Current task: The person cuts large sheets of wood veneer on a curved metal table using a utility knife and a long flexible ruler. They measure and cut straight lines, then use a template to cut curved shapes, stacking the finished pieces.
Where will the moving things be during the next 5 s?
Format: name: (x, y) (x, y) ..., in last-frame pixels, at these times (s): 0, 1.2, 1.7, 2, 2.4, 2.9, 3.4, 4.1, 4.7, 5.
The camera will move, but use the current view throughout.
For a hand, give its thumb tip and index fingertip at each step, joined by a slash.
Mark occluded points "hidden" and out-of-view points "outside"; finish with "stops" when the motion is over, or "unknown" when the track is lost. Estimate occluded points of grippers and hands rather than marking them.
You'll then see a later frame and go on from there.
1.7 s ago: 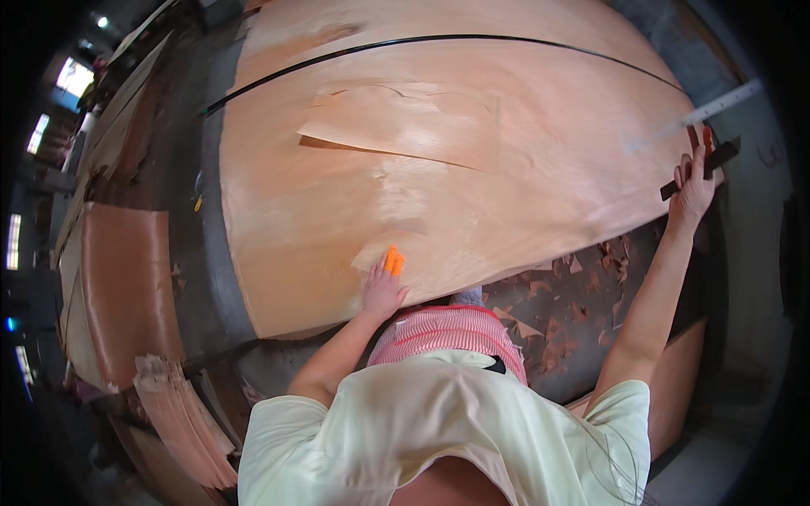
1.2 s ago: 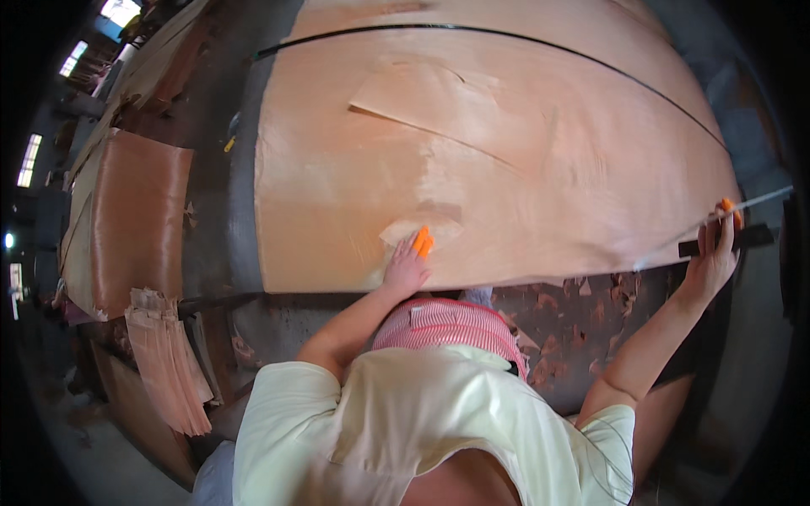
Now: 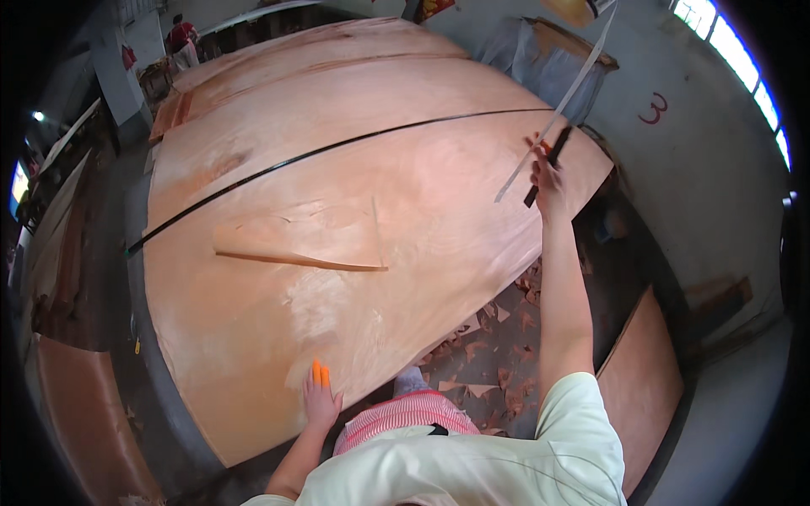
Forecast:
black utility knife: (548, 166) (464, 231) (464, 279) (440, 319) (406, 349) (350, 334) (360, 341) (401, 341) (315, 336) (315, 339)
long white tape strip: (547, 129) (430, 251) (441, 328) (431, 359) (395, 361) (351, 350) (361, 359) (387, 348) (313, 348) (322, 357)
left hand: (341, 396)/(325, 370) (342, 389)/(324, 367) (354, 379)/(340, 355) unknown
right hand: (539, 149)/(533, 139) (452, 218)/(449, 225) (455, 298)/(454, 301) (436, 336)/(437, 340) (394, 357)/(395, 361) (350, 346)/(351, 343) (366, 354)/(371, 352) (393, 348)/(389, 353) (313, 349)/(317, 353) (316, 355)/(320, 357)

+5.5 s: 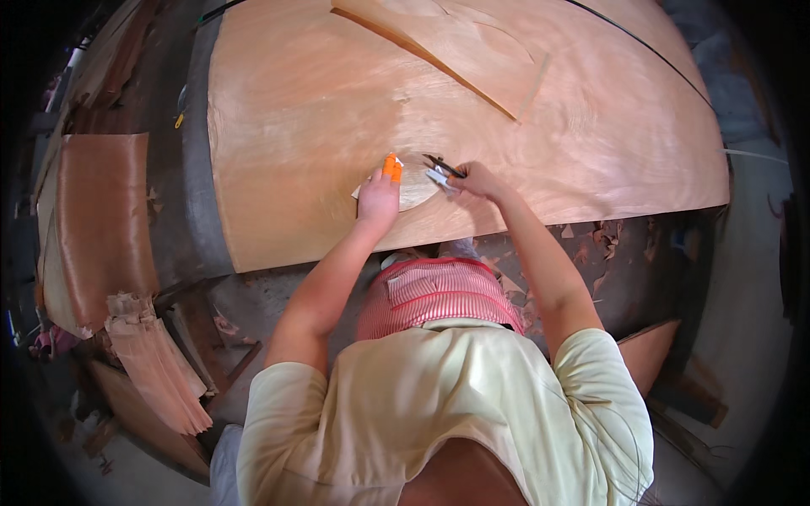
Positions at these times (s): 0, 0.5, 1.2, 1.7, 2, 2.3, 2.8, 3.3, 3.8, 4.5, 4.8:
black utility knife: (445, 167) (430, 212) (443, 192) (382, 174) (386, 177) (440, 211) (461, 229) (421, 268) (429, 314) (303, 279) (263, 251)
long white tape strip: (439, 178) (424, 226) (424, 198) (371, 186) (376, 194) hidden hidden hidden hidden hidden hidden
left hand: (392, 192)/(392, 183) (416, 245)/(412, 219) (396, 232)/(387, 205) (369, 220)/(360, 198) (371, 218)/(366, 190) (367, 236)/(377, 213) (327, 374)/(328, 376) (329, 396)/(331, 396) (322, 422)/(323, 421) (250, 389)/(254, 389) (222, 352)/(226, 352)
right hand: (447, 185)/(449, 187) (425, 227)/(427, 230) (433, 204)/(431, 200) (378, 190)/(385, 185) (381, 197)/(388, 196) (431, 221)/(431, 226) (453, 242)/(452, 245) (413, 279)/(413, 280) (422, 321)/(423, 323) (300, 291)/(300, 290) (270, 252)/(264, 241)

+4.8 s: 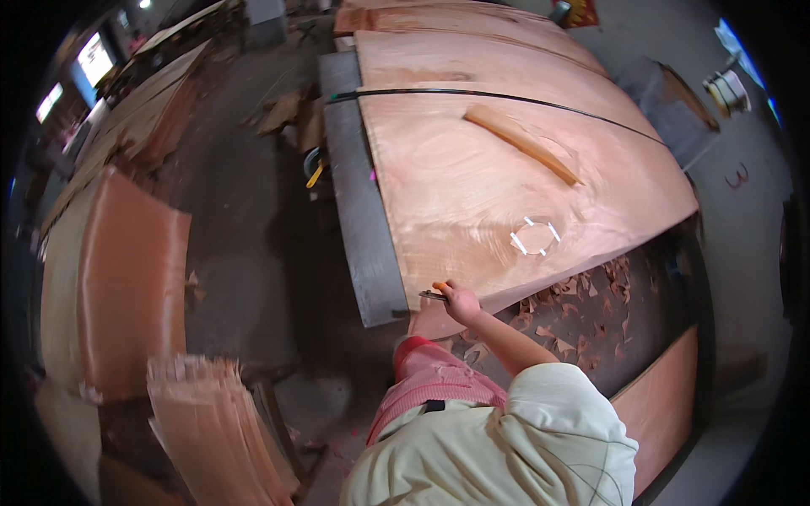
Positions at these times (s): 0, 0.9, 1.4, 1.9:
black utility knife: (437, 296) (419, 227) (456, 207) (452, 195)
curled veneer offcut: (529, 143) (529, 143) (529, 143) (501, 107)
left hand: (326, 438)/(327, 439) (290, 205)/(292, 198) (453, 116)/(456, 95) (452, 74)/(451, 75)
right hand: (446, 295)/(438, 287) (429, 229)/(431, 213) (455, 215)/(465, 200) (459, 202)/(470, 189)

